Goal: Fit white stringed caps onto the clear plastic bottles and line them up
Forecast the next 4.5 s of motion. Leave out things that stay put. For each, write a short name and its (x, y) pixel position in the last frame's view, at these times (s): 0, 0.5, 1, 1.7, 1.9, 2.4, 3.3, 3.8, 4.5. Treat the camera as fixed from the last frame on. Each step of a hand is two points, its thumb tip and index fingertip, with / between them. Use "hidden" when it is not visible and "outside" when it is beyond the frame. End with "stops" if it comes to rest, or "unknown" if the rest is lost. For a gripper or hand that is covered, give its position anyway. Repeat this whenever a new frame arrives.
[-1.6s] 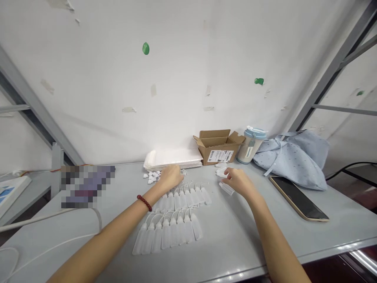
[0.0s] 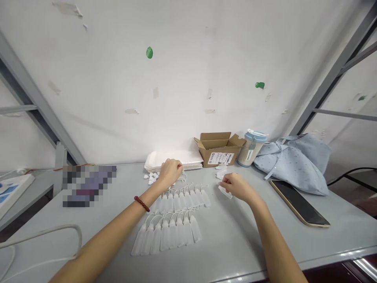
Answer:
clear plastic bottle: (226, 193) (225, 192) (222, 188) (190, 203) (188, 204) (189, 201) (188, 198) (191, 200) (201, 213)
white stringed cap: (181, 171) (163, 183) (171, 185) (181, 194) (183, 195) (184, 198) (184, 191) (186, 189) (196, 202)
left hand: (180, 167)/(182, 171) (164, 182)/(166, 186) (170, 186)/(173, 190) (179, 192)/(181, 199) (181, 194)/(183, 199) (184, 197)/(185, 198) (179, 192)/(179, 195) (183, 201)/(188, 192) (199, 218)/(201, 203)
right hand: (222, 184)/(226, 190) (224, 188)/(226, 189) (217, 186)/(222, 189) (185, 210)/(190, 205) (184, 212)/(188, 207) (184, 207)/(187, 205) (185, 194)/(182, 193) (187, 191)/(184, 190) (197, 203)/(197, 209)

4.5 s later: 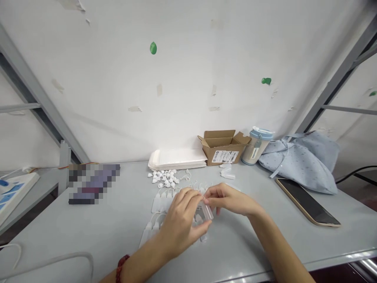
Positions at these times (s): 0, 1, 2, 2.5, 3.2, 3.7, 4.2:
clear plastic bottle: (207, 211) (210, 229) stops
clear plastic bottle: (231, 188) (231, 188) (231, 186) (231, 185) (227, 186) (199, 183) (188, 193)
white stringed cap: (203, 200) hidden (205, 218) stops
white stringed cap: hidden hidden hidden (188, 176) (187, 166) (180, 178) (183, 186)
left hand: (206, 217)/(208, 201) (211, 242)/(213, 226) (208, 224)/(204, 209) (186, 176)/(189, 176) (187, 164)/(188, 167) (179, 176)/(181, 178) (183, 185)/(184, 186)
right hand: (204, 201)/(203, 207) (218, 222)/(218, 226) (212, 205)/(215, 209) (234, 187)/(232, 185) (229, 188)/(228, 191) (200, 184)/(196, 184) (191, 195)/(186, 194)

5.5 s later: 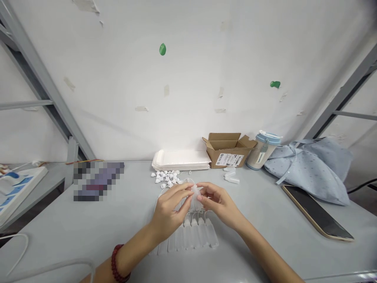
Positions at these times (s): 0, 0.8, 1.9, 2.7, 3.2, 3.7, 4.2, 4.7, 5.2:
clear plastic bottle: (198, 196) (196, 195) (199, 200) (197, 195) (197, 197) (204, 192) (214, 197) (228, 236) (222, 233)
white stringed cap: (194, 187) (192, 191) (194, 194) (194, 189) (193, 193) (200, 186) (208, 185) (224, 224) (220, 219)
left hand: (189, 197)/(196, 195) (194, 197)/(194, 198) (197, 194)/(197, 199) (193, 191)/(194, 194) (190, 192)/(191, 190) (202, 202)/(203, 192) (212, 201)/(214, 189) (226, 244)/(231, 228) (220, 243)/(225, 234)
right hand: (198, 197)/(193, 188) (196, 201)/(195, 193) (194, 202)/(198, 201) (195, 199)/(195, 194) (195, 196)/(195, 193) (201, 189)/(200, 189) (208, 188)/(208, 189) (232, 225)/(232, 232) (226, 230)/(219, 222)

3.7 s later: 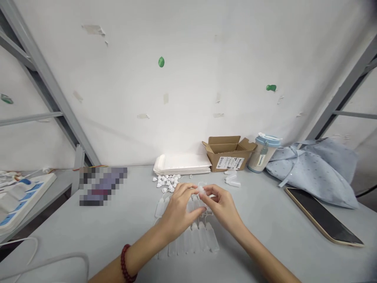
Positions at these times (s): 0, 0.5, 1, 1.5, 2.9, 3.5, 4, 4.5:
clear plastic bottle: (204, 196) (214, 201) (228, 239) (223, 237) (219, 235) stops
clear plastic bottle: (233, 183) (233, 183) (233, 183) (233, 183) (233, 183) (234, 183) (230, 182) (201, 196)
white stringed cap: (200, 189) (208, 188) (224, 228) (221, 223) (215, 222) stops
white stringed cap: hidden hidden hidden hidden hidden (186, 174) (167, 179) (186, 196)
left hand: (202, 205)/(203, 195) (212, 204)/(213, 193) (227, 248)/(231, 232) (221, 248)/(226, 239) (206, 213)/(201, 202) (185, 173)/(187, 176) (168, 181)/(170, 182) (184, 198)/(187, 201)
right hand: (200, 192)/(201, 192) (208, 191)/(208, 192) (232, 229)/(232, 236) (226, 234)/(220, 226) (223, 201)/(224, 202) (236, 185)/(235, 178) (229, 184)/(229, 184) (203, 198)/(202, 194)

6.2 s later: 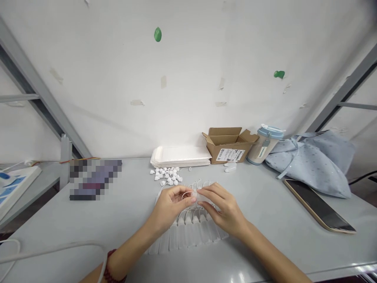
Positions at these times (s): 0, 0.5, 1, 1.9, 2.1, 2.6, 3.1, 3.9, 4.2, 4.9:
clear plastic bottle: (202, 198) (201, 198) (204, 196) (207, 207) (213, 214) (236, 229) (233, 225) (230, 229) stops
white stringed cap: (194, 194) (194, 193) (200, 187) (203, 192) (208, 199) (227, 212) (225, 209) (223, 214) stops
left hand: (197, 197)/(195, 196) (196, 198)/(195, 196) (197, 203)/(201, 190) (202, 211)/(208, 195) (209, 222)/(214, 202) (234, 241)/(236, 224) (230, 236)/(232, 227) (182, 179)/(185, 177) (171, 172)/(174, 173) (168, 172)/(176, 171)
right hand: (203, 201)/(196, 192) (202, 201)/(196, 191) (204, 194)/(198, 188) (205, 196)/(199, 196) (210, 202)/(207, 208) (229, 211)/(238, 225) (232, 213)/(237, 224) (223, 189)/(230, 200) (227, 163)/(226, 166) (239, 169)/(229, 167)

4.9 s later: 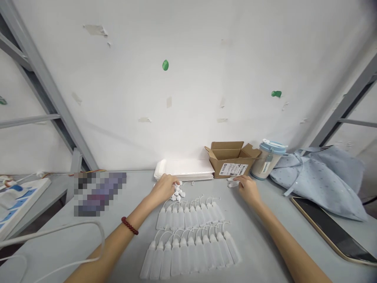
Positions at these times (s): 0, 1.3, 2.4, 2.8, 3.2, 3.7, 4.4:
clear plastic bottle: (234, 184) (205, 195) (201, 207) (199, 207) (198, 208) (211, 199) (225, 194)
white stringed cap: (177, 186) (189, 197) (193, 204) (193, 202) (194, 202) (207, 191) (221, 187)
left hand: (171, 186)/(179, 185) (187, 200)/(191, 200) (195, 206)/(196, 201) (195, 208)/(195, 209) (195, 206)/(195, 207) (199, 208)/(201, 202) (223, 203)/(224, 194)
right hand: (242, 184)/(232, 181) (205, 197)/(203, 189) (201, 211)/(194, 201) (202, 208)/(190, 201) (198, 210)/(189, 203) (206, 196)/(209, 194) (220, 190)/(227, 192)

